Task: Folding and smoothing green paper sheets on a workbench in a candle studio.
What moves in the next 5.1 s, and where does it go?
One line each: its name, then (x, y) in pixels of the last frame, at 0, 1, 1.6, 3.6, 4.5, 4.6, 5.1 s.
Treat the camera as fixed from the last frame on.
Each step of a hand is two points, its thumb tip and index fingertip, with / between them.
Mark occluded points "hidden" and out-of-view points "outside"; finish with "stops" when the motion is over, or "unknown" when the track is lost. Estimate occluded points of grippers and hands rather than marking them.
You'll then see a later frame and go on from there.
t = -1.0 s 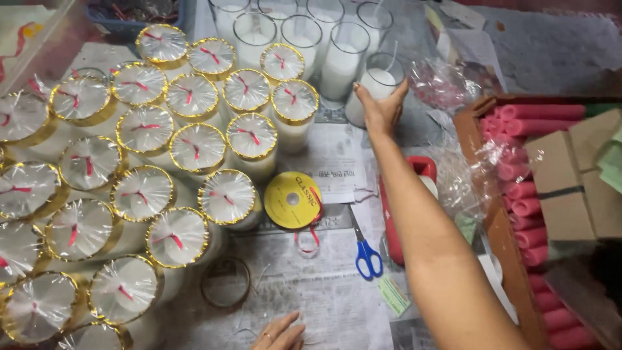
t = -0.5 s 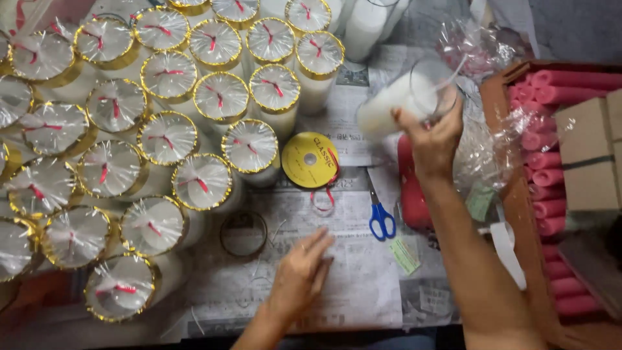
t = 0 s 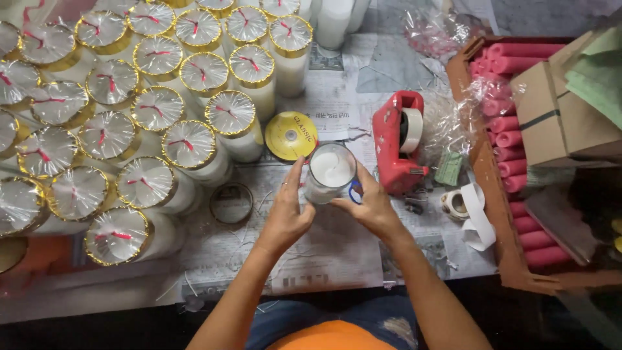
blue-handled scissors: (356, 189) (384, 208) (367, 195) (402, 223) stops
small brown metal scraper: (413, 207) hidden hidden (425, 213) (359, 225) (367, 222) (390, 210)
left hand: (307, 208)/(303, 159) (331, 162)/(329, 162) (336, 167)/(336, 170) outside/(196, 340) (348, 228)/(360, 211) (337, 227)/(346, 214) (351, 203)/(318, 150)
right hand: (329, 200)/(349, 154) (397, 233)/(396, 202) (373, 209)/(372, 187) (421, 220)/(425, 209) (364, 233)/(366, 225) (368, 232)/(368, 225) (400, 212)/(394, 202)

